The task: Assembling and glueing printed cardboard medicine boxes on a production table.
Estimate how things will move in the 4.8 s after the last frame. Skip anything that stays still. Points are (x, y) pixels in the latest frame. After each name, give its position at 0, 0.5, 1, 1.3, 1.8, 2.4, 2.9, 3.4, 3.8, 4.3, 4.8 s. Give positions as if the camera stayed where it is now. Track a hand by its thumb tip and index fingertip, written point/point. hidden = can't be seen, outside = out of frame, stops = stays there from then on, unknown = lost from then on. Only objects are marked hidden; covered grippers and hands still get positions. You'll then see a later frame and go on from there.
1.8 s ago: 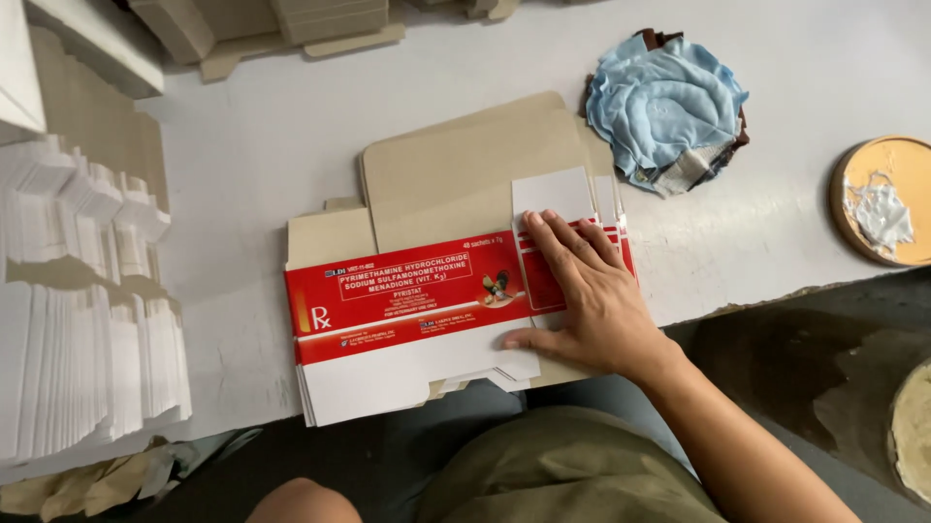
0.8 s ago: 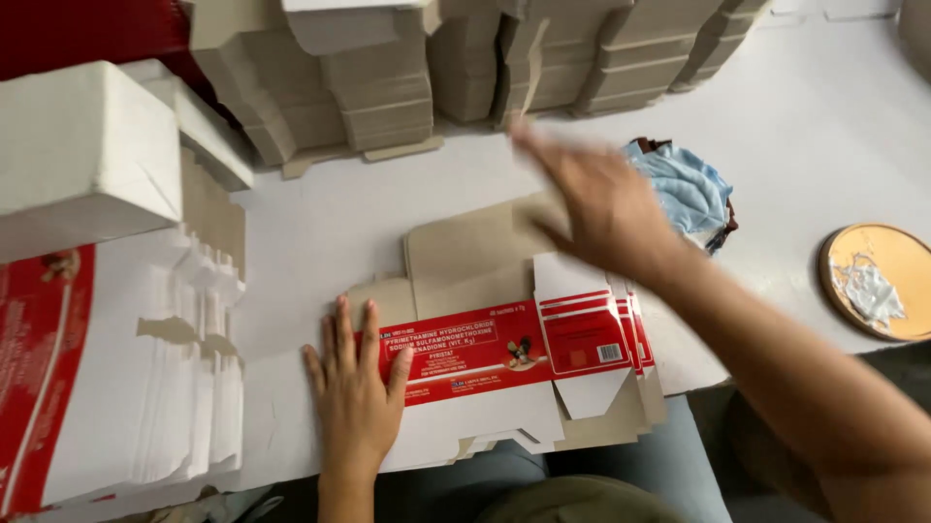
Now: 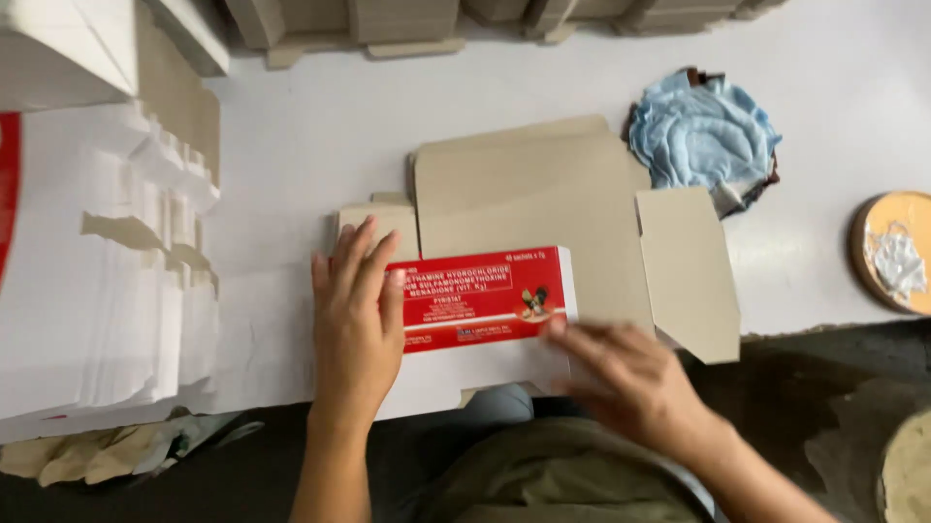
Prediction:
red and white printed cardboard medicine box: (502, 269) (514, 255) (519, 245) (514, 240) (511, 239) (509, 235) (519, 249) stops
left hand: (397, 271)/(388, 233) (437, 279)/(411, 251) (515, 249)/(514, 219) (521, 239)/(511, 230) (519, 249)/(505, 237) (521, 249)/(506, 235) (540, 250)/(526, 235) (547, 253)/(537, 235) (548, 250)/(535, 236) stops
right hand: (560, 382)/(557, 315) (541, 334)/(562, 234) (542, 327)/(571, 229) (783, 272)/(874, 222) (842, 295)/(899, 262) (844, 280)/(904, 250) (608, 298)/(596, 257) (592, 285)/(572, 247) (592, 301)/(571, 259) (609, 360)/(578, 310) (607, 370)/(577, 318)

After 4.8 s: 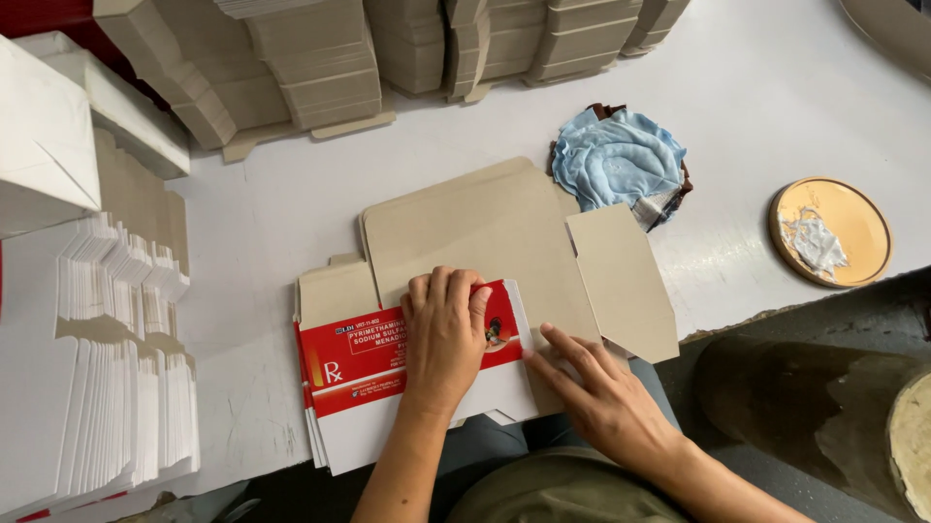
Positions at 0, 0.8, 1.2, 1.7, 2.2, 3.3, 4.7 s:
left hand: (490, 288)/(479, 287) (490, 291)/(478, 284) (490, 294)/(480, 285) (485, 296)/(476, 275) (482, 292)/(476, 275) (499, 301)/(479, 284) (508, 323)/(498, 273)
right hand: (572, 396)/(531, 351) (568, 371)/(536, 341) (542, 317)/(511, 285) (678, 306)/(702, 247) (531, 313)/(518, 262) (497, 389)/(519, 258) (530, 340)/(529, 262)

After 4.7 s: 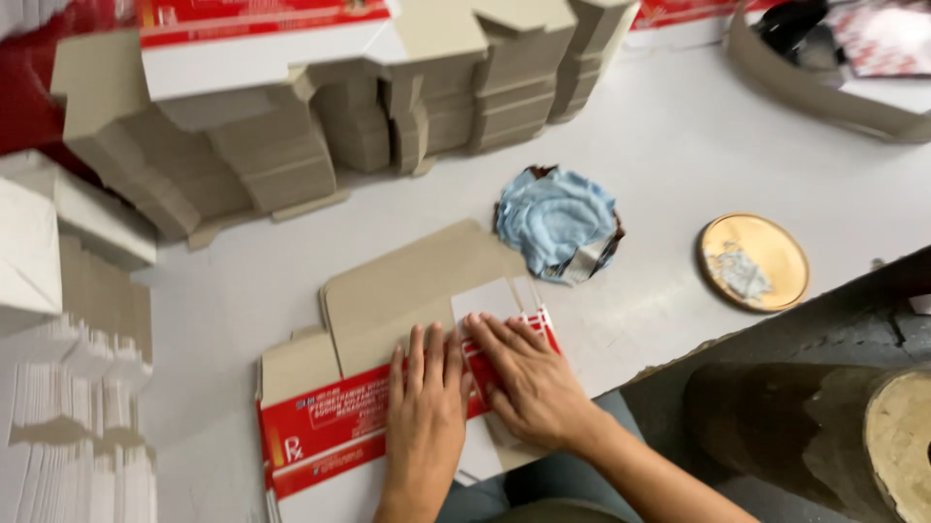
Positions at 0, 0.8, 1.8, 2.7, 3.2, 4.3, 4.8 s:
red and white printed cardboard medicine box: (356, 22) (356, 22) (430, 366) (411, 360) (416, 355) (431, 354) (423, 358)
left hand: (468, 375)/(452, 329) (493, 391)/(463, 333) unknown
right hand: (491, 389)/(478, 315) (475, 322)/(450, 260) (496, 431)/(459, 383) (466, 427)/(460, 333) (479, 417)/(483, 326) (706, 289)/(732, 251) (503, 364)/(472, 339)

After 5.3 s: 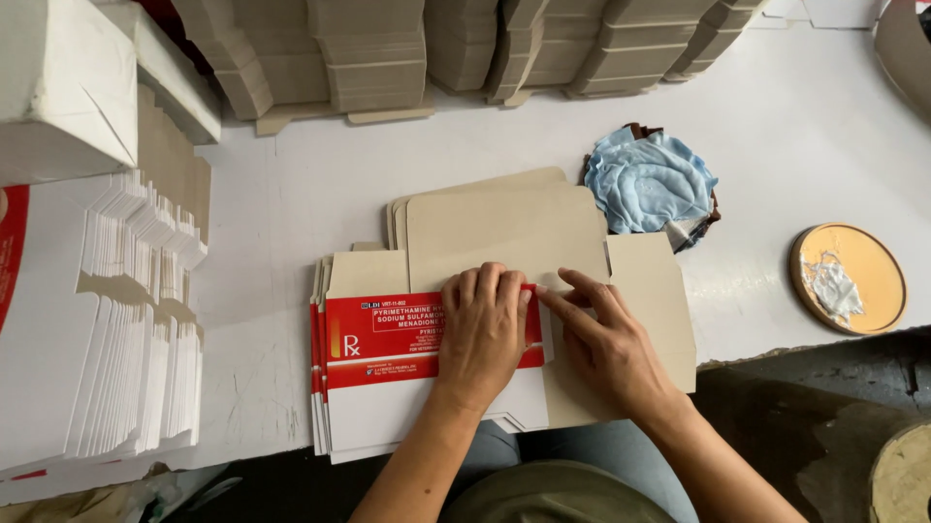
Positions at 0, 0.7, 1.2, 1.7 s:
right hand: (573, 325)/(544, 293) (587, 401)/(551, 359) (633, 375)/(617, 337) (594, 353)/(611, 281)

